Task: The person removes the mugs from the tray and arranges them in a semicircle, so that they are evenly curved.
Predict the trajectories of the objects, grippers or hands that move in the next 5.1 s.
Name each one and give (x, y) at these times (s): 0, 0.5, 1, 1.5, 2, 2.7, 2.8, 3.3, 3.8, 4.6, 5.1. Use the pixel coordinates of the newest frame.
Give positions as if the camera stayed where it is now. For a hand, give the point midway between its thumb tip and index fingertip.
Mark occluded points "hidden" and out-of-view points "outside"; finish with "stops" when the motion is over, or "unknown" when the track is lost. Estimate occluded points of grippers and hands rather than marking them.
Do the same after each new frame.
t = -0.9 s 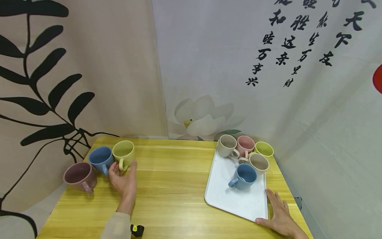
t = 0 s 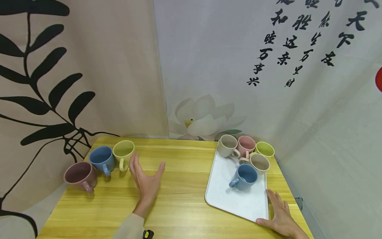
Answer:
blue mug: (246, 177) (246, 177) (246, 177) (246, 177) (246, 177) (246, 177) (246, 177) (244, 176) (242, 177) (240, 176) (227, 166)
left hand: (147, 157) (182, 154) (207, 160) (221, 167) (233, 176) (236, 179) (236, 179) (234, 179) (231, 182) (228, 181) (216, 173)

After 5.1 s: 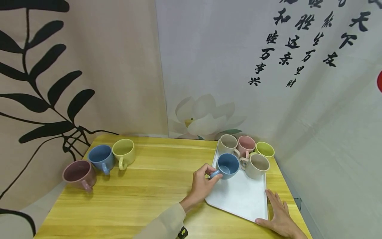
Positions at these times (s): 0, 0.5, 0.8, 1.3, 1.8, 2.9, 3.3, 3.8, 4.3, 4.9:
blue mug: (227, 166) (207, 160) (194, 158) (170, 152) (152, 150) (146, 150) stops
left hand: (216, 173) (197, 168) (184, 167) (162, 161) (146, 158) (140, 157) (140, 157) (141, 157) (142, 157) (145, 160)

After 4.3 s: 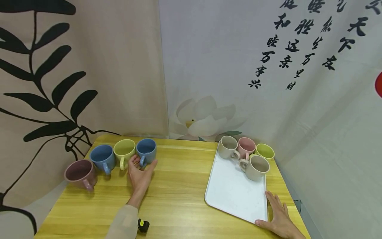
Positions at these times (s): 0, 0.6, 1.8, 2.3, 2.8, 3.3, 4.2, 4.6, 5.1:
left hand: (143, 158) (146, 160) (205, 160) (224, 162) (235, 163) (240, 163) (242, 164) (243, 167) (241, 169)

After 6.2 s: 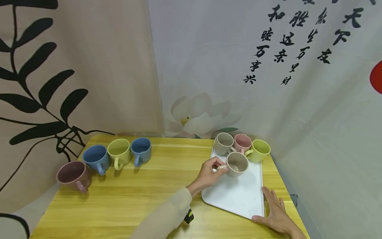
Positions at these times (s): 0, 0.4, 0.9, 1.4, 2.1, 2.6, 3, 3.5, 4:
beige mug: (236, 164) (223, 162) (199, 157) (176, 159) (159, 159) stops
left hand: (223, 168) (210, 166) (186, 162) (164, 165) (149, 166) stops

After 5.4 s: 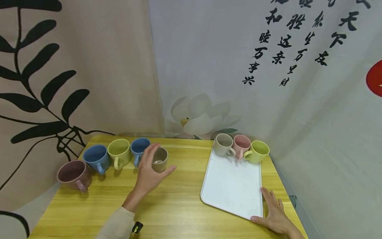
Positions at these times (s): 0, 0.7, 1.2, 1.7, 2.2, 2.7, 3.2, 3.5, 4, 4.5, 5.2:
pale grey mug: (223, 145) (223, 145) (223, 145) (223, 145) (223, 145) (223, 145) (224, 145) (224, 147) (224, 150) (222, 151) (212, 152)
left hand: (165, 155) (208, 154) (222, 152) (228, 152) (231, 154) (235, 157) (227, 155) (222, 155) (217, 155) (215, 157) (203, 158)

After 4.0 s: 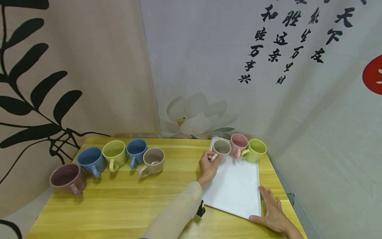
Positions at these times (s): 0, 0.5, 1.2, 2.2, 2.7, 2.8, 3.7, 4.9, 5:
pale grey mug: (221, 149) (219, 150) (209, 152) (178, 170) (168, 177) (167, 177) (165, 177) stops
left hand: (215, 155) (213, 157) (200, 158) (167, 178) (157, 183) (156, 184) (153, 184) stops

